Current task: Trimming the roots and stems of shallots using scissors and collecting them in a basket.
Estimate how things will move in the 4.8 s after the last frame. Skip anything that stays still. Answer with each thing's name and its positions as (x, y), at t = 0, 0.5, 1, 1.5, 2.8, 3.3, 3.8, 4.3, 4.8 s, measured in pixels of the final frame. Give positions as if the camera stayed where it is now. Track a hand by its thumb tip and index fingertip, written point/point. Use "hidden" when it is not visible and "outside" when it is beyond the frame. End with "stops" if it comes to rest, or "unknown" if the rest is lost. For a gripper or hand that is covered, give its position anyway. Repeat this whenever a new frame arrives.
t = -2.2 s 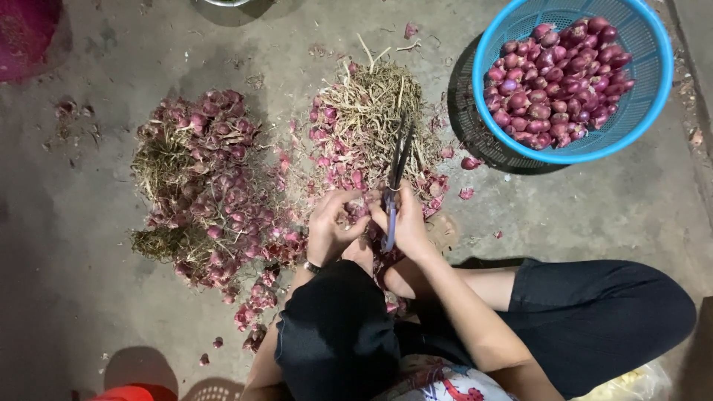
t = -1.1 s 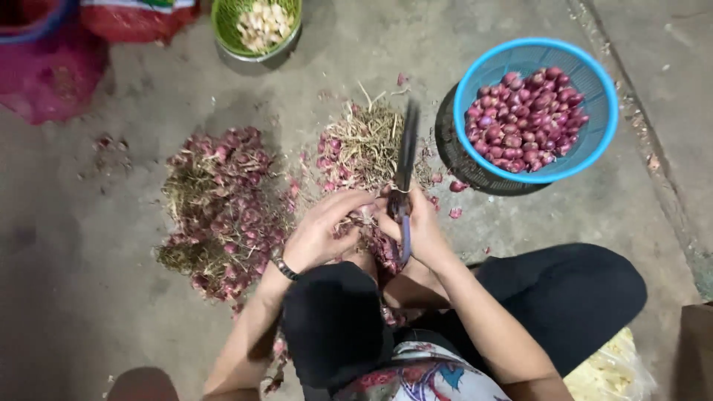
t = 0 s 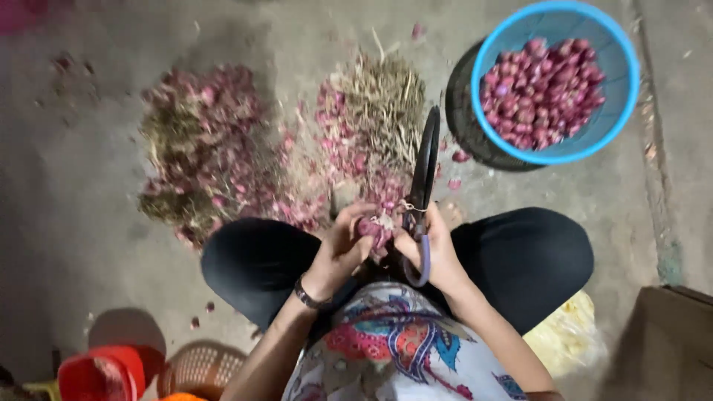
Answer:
purple-handled scissors: (418, 204) (429, 197) (424, 199) (413, 196) (452, 198) (432, 208) (391, 224) (379, 219) (373, 213)
red shallot: (374, 231) (390, 231) (383, 217) (372, 225) hidden hidden hidden hidden hidden
left hand: (368, 238)/(378, 210) (382, 235)/(385, 211) (389, 230)/(378, 199) (370, 232)/(371, 207) (387, 187)/(390, 194) (354, 164)/(352, 159) (355, 193)/(352, 190) (350, 189)/(348, 183) (345, 179)/(347, 177)
right hand: (395, 236)/(402, 218) (403, 216)/(413, 201) (388, 216)/(410, 211) (387, 215)/(395, 201) (422, 208)/(439, 204) (414, 220)/(434, 210) (381, 222)/(392, 225) (372, 227)/(382, 222) (366, 227)/(383, 207)

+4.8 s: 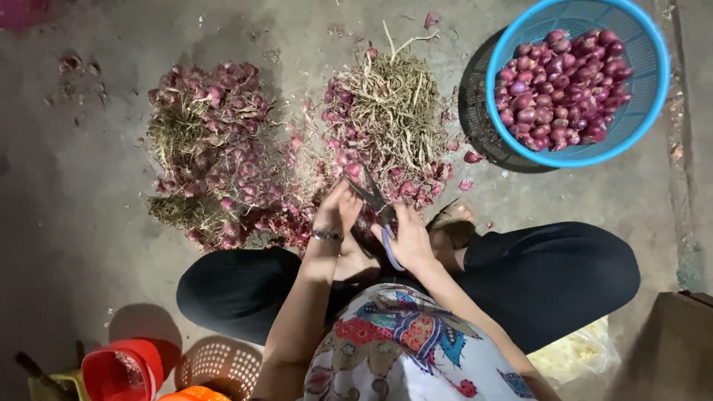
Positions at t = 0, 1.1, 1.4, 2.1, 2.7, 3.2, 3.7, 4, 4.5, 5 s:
purple-handled scissors: (381, 212) (410, 188) (418, 187) (401, 208) (414, 188) (408, 190) (417, 182) (524, 175) (383, 203) (374, 196)
red shallot: (353, 173) (372, 198) (381, 199) (381, 218) (376, 213) (384, 205) (394, 194) (512, 143) hidden hidden
left hand: (351, 175)/(353, 171) (373, 209)/(378, 207) (377, 205)/(378, 207) (380, 212)/(377, 210) (375, 218)/(375, 202) (372, 208)/(373, 206) (373, 189)/(374, 202) (338, 159)/(333, 159) (342, 167)/(341, 161) (348, 172)/(346, 167)
right hand: (373, 227)/(391, 205) (383, 204)/(402, 190) (393, 198)/(401, 192) (389, 222)/(400, 195) (399, 203)/(410, 191) (387, 208)/(396, 196) (385, 193)/(389, 187) (517, 159)/(502, 167) (374, 205)/(386, 210) (365, 204)/(380, 207)

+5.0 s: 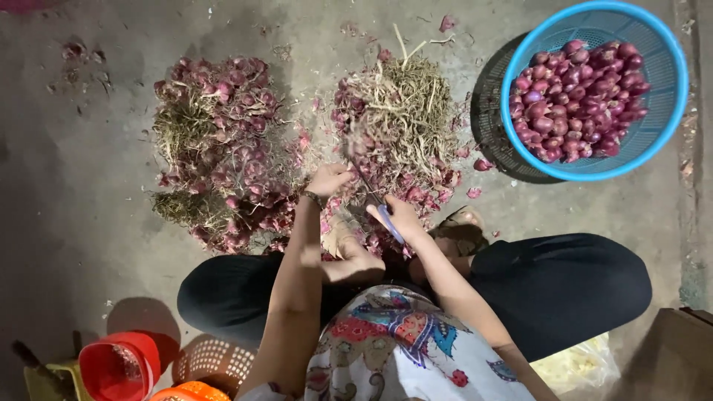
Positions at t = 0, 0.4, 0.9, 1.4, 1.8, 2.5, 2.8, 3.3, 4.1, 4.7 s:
purple-handled scissors: (377, 202) (374, 213) (368, 220) (405, 204) (402, 207) (391, 210) (387, 210) (380, 203) (379, 229) (415, 215)
red shallot: (349, 169) (342, 171) (335, 190) (372, 220) (378, 219) hidden hidden hidden hidden hidden
red shallot: hidden hidden hidden hidden hidden (358, 159) (352, 172) (352, 175) (345, 195) (376, 230)
left hand: (350, 174)/(349, 170) (337, 178)/(334, 162) (335, 196)/(326, 185) (360, 224)/(363, 209) (365, 214)/(371, 208) (360, 152)/(359, 152) (361, 176)/(358, 167) (359, 180)/(358, 170) (346, 205)/(342, 201) (375, 236)/(376, 218)
right hand: (368, 210)/(382, 212) (364, 228)/(379, 207) (357, 235)/(371, 219) (370, 225)/(389, 200) (371, 219)/(389, 195) (379, 216)/(389, 212) (378, 213)/(390, 222) (375, 213)/(387, 215) (367, 251)/(387, 221) (378, 236)/(401, 207)

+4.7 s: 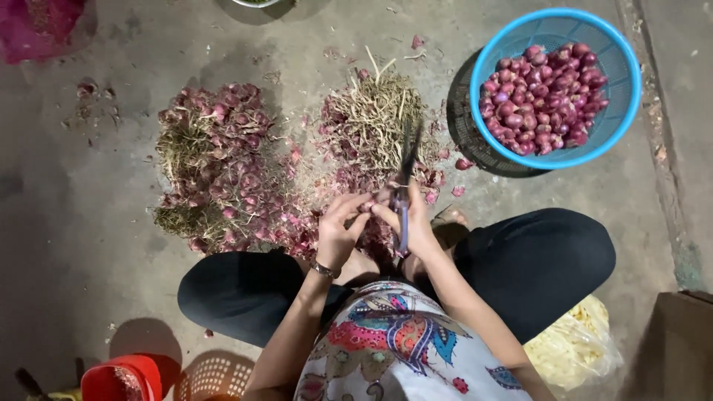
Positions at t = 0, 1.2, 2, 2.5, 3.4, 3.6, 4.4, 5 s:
purple-handled scissors: (402, 189) (395, 198) (398, 196) (400, 194) (613, 151) (589, 89) (440, 153) (413, 190)
red shallot: (368, 205) (367, 210) (373, 218) (377, 222) hidden hidden hidden hidden
bunch of shallots with dry stems: (373, 123) (373, 123) (373, 123) (373, 123) (373, 123) (373, 123) (391, 108) (396, 94)
left hand: (367, 212)/(367, 193) (365, 215)/(371, 198) (372, 210)/(370, 208) (370, 219)/(367, 214) (155, 302)/(159, 302) (193, 291)/(199, 290) (371, 153)/(359, 143) (363, 153)/(358, 156)
right hand: (369, 209)/(389, 184) (380, 223)/(381, 203) (372, 223)/(385, 198) (380, 218)/(387, 196) (569, 132)/(586, 114) (565, 108)/(588, 88) (442, 159)/(446, 145) (416, 195)/(422, 196)

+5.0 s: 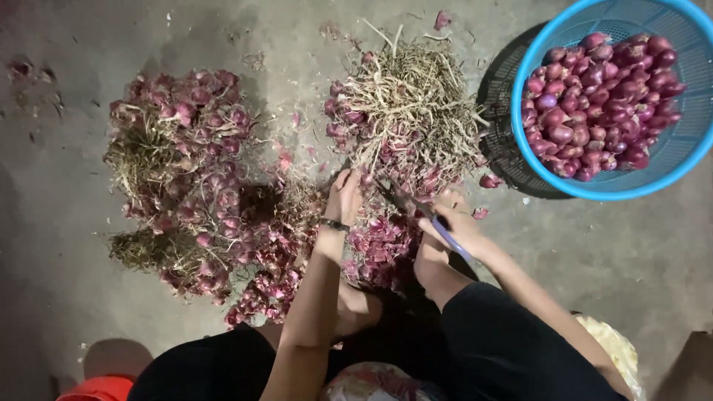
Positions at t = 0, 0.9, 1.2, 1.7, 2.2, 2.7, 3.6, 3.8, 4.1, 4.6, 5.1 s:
purple-handled scissors: (421, 212) (414, 208) (404, 202) (417, 195) (421, 195) (419, 199) (421, 199) (424, 196) (429, 193) (442, 203) (472, 176)
red shallot: (362, 180) (360, 182) (360, 183) (391, 191) (397, 187) (398, 194) (399, 199) (402, 201) (407, 199) (408, 202) (425, 204)
left hand: (360, 168)/(355, 166) (356, 169)/(361, 175) (358, 170)/(361, 174) (380, 196)/(379, 181) (405, 187)/(396, 173) (402, 189)/(402, 190) (403, 203)/(395, 209) (403, 205)/(393, 210) (401, 205)/(394, 209) (391, 207)/(394, 213) (373, 196)/(372, 197)
right hand: (425, 222)/(431, 218) (408, 218)/(421, 222) (399, 211)/(412, 211) (395, 209)/(410, 183) (402, 205)/(418, 180) (404, 206)/(418, 185) (406, 210)/(426, 184) (409, 207)/(428, 183) (412, 205)/(432, 182) (418, 203)/(430, 181) (437, 201)/(445, 173)

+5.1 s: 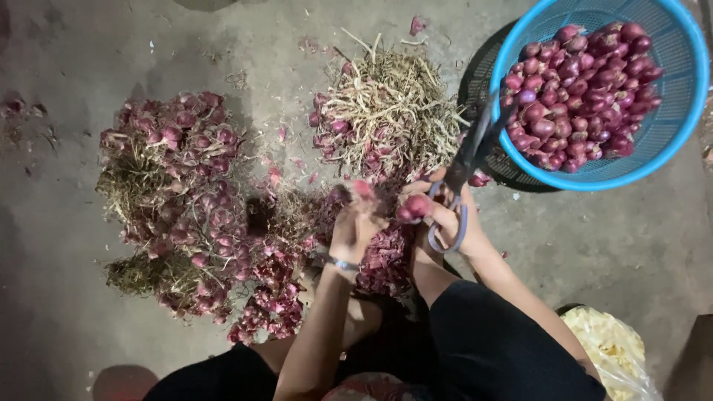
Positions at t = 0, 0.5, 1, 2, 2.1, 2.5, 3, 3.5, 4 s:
purple-handled scissors: (458, 176) (424, 206) (443, 176) (432, 178) (430, 183) (427, 199) (420, 213) stops
red shallot: (414, 207) (408, 210) (410, 208) (400, 201) (400, 197) (372, 184) (360, 177) (366, 180) (369, 184)
left hand: (365, 202)/(364, 203) (406, 213)/(398, 228) (382, 203)/(374, 191) (398, 206)/(401, 195) (397, 202)/(399, 194) (365, 190)/(368, 190) (357, 186)/(357, 186) (361, 188)/(360, 187) (365, 187)/(362, 189)
right hand: (425, 203)/(432, 175) (404, 218)/(417, 187) (418, 200)/(424, 182) (408, 199)/(414, 183) (400, 212)/(415, 184) (414, 209)/(422, 185) (417, 234)/(426, 205) (417, 239)/(424, 209) (419, 239)/(428, 217)

